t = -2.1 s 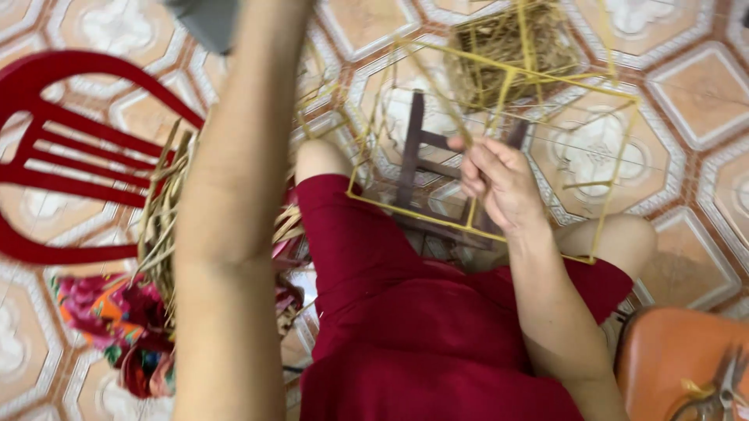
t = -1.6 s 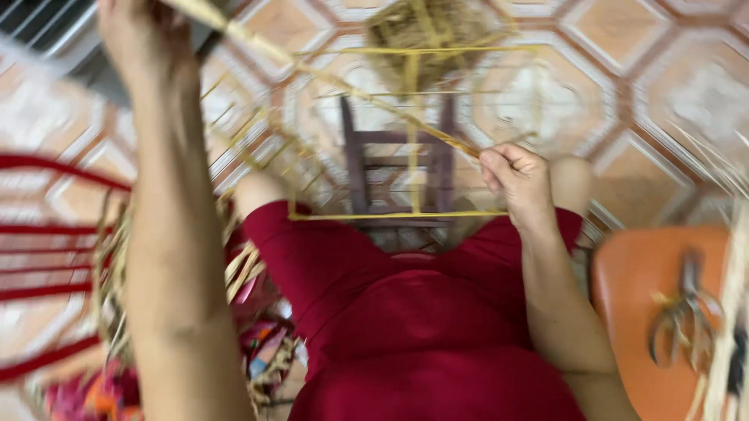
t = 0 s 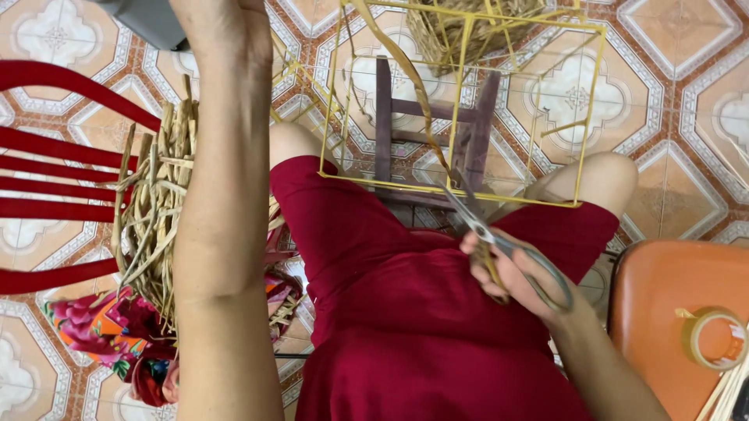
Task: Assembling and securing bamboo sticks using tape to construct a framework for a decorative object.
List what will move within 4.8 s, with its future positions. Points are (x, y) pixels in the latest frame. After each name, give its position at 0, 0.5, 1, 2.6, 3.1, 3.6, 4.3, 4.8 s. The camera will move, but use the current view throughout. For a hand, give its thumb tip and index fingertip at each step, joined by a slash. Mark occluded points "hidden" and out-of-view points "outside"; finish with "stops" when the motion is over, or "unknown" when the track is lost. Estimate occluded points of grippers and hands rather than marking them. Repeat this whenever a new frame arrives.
metal scissors: (496, 243) (453, 170) (446, 178) (417, 178) (453, 151) (459, 164) (465, 166) (448, 178)
bunch of dried tan fiber strips: hidden hidden (84, 190) (252, 14) (198, 56) (158, 87) (121, 88) (100, 52)
right hand: (527, 248)/(473, 236) (481, 169)/(442, 167) (468, 180)/(449, 167) (427, 201)/(402, 180) (470, 164)/(441, 155) (483, 170)/(459, 161) (481, 175)/(459, 166) (463, 188)/(441, 176)

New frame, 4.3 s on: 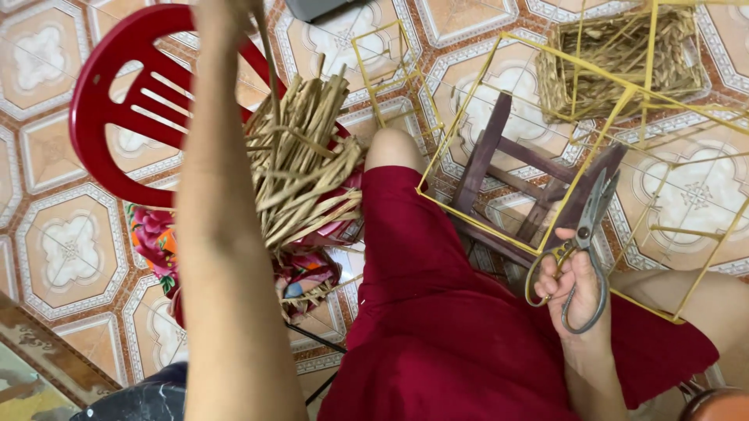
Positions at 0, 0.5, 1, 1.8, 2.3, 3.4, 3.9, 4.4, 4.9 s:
metal scissors: (580, 246) (566, 256) (573, 280) (726, 335) outside hidden hidden outside outside
bunch of dried tan fiber strips: (263, 41) (268, 9) outside (332, 60) (318, 131) (610, 266) (611, 248) (603, 266) (594, 262)
right hand: (586, 254)/(562, 234) (564, 262)/(540, 239) (537, 282)/(515, 242) (635, 296)/(627, 264) outside (642, 282)/(646, 274) (643, 256)/(647, 256) (633, 275)/(644, 274) (649, 280)/(656, 274)

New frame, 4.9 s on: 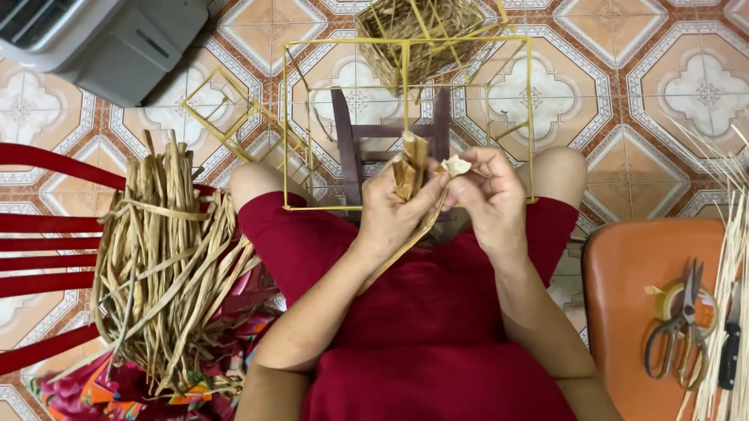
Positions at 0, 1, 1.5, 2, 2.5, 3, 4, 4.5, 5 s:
bunch of dried tan fiber strips: (419, 181) (194, 181) (180, 182) (399, 169) (443, 168) (438, 165) (424, 172) stops
left hand: (443, 180)/(436, 174) (110, 145)/(127, 149) (150, 130)/(152, 135) (427, 151)/(432, 142) (435, 178)/(441, 188) (426, 165)/(414, 155) (415, 159)/(409, 162) (423, 160)/(413, 154) (416, 158)/(411, 163)
right hand: (463, 173)/(462, 165) (692, 201)/(684, 195) unknown

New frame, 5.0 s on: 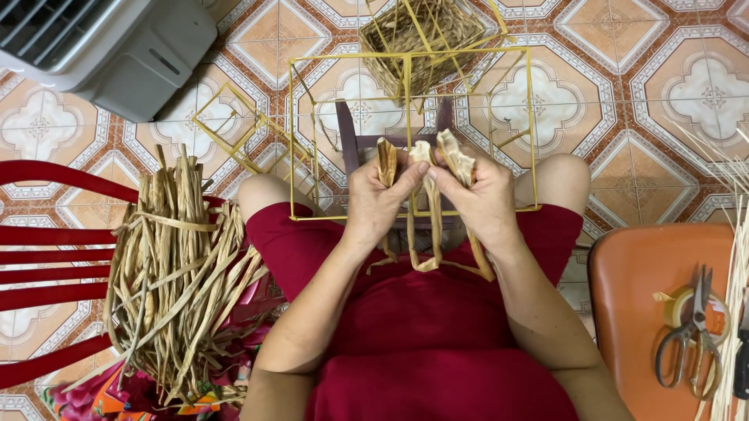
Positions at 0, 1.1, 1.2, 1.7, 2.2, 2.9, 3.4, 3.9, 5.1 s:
bunch of dried tan fiber strips: (431, 181) (657, 238) (654, 239) (486, 182) (463, 165) (465, 163) (459, 165) (467, 165) (525, 165)
left hand: (423, 167)/(418, 172) (32, 161)/(52, 159) (111, 138)/(122, 151) (430, 152)/(434, 131) (429, 147)/(448, 113) (428, 163)/(416, 150) (430, 163)/(424, 158) (435, 169)/(428, 166) (316, 144)/(321, 151)
right hand: (430, 173)/(432, 163) outside/(745, 140) (721, 142)/(718, 134) (455, 177)/(454, 157) (443, 165)/(442, 158) (443, 158)/(445, 150) (445, 156)/(447, 151) (456, 155)/(457, 145) (572, 114)/(562, 116)

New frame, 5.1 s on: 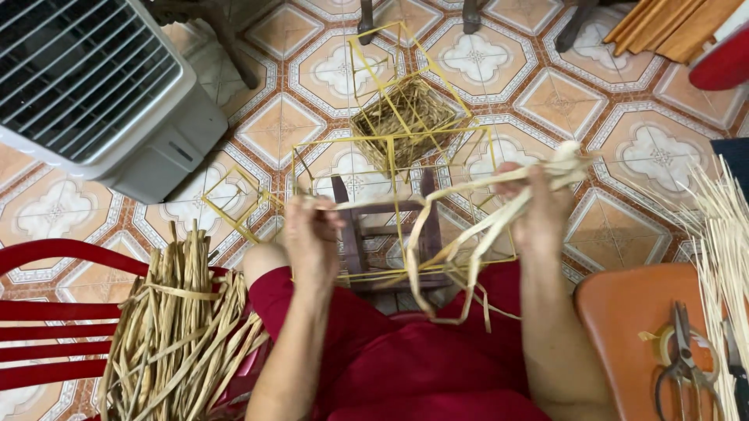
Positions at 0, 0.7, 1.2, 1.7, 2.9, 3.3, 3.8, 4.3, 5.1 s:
bunch of dried tan fiber strips: (503, 210) (631, 216) (508, 206) (441, 201) (689, 347) stops
bundle of thin pale bamboo sticks: hidden hidden hidden hidden outside outside outside outside (464, 171)
bundle of thin pale bamboo sticks: hidden hidden hidden hidden outside outside outside outside (481, 171)
left hand: (316, 200)/(320, 206) (294, 186)/(307, 191) (524, 221)/(518, 197) (442, 154)/(458, 156) (472, 252)/(477, 241) (452, 246)/(456, 238) (448, 239)/(453, 232) (448, 226)/(454, 217) (460, 122)/(465, 112)
right hand: (534, 166)/(526, 168) (669, 184)/(664, 178) (513, 172)/(510, 158) (482, 269)/(474, 260) outside outside outside outside (474, 166)/(454, 153)

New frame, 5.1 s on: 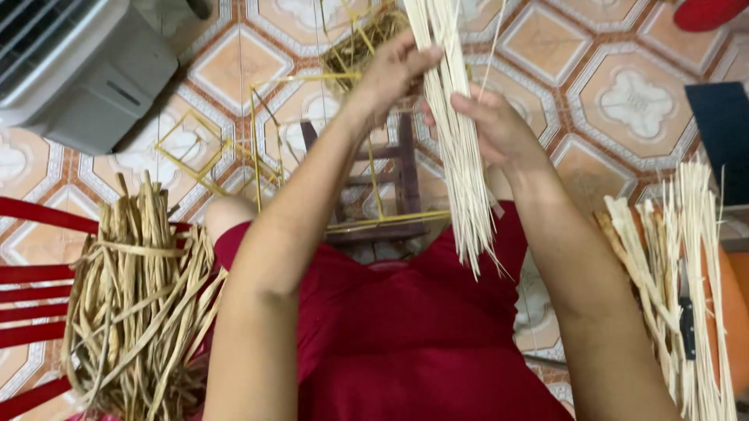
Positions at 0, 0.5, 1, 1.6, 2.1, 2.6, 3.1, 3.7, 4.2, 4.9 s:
bundle of thin pale bamboo sticks: (442, 105) (405, 118) (378, 111) (352, 89) (367, 81) (419, 82) (394, 101) (378, 117) (381, 120) (389, 117)
bundle of thin pale bamboo sticks: (461, 105) (459, 117) (487, 123) outside outside (674, 168) stops
left hand: (439, 52)/(445, 42) (408, 71)/(416, 53) (371, 61)/(386, 55) (348, 36)/(355, 24) (326, 8)/outside (379, 30)/(386, 9) (394, 85)/(407, 72) (303, 38)/(326, 57) (289, 20)/(320, 38) (337, 33)/(362, 44)
right hand: (454, 102)/(433, 89) (453, 105)/(434, 96) (487, 104)/(464, 100) outside unknown

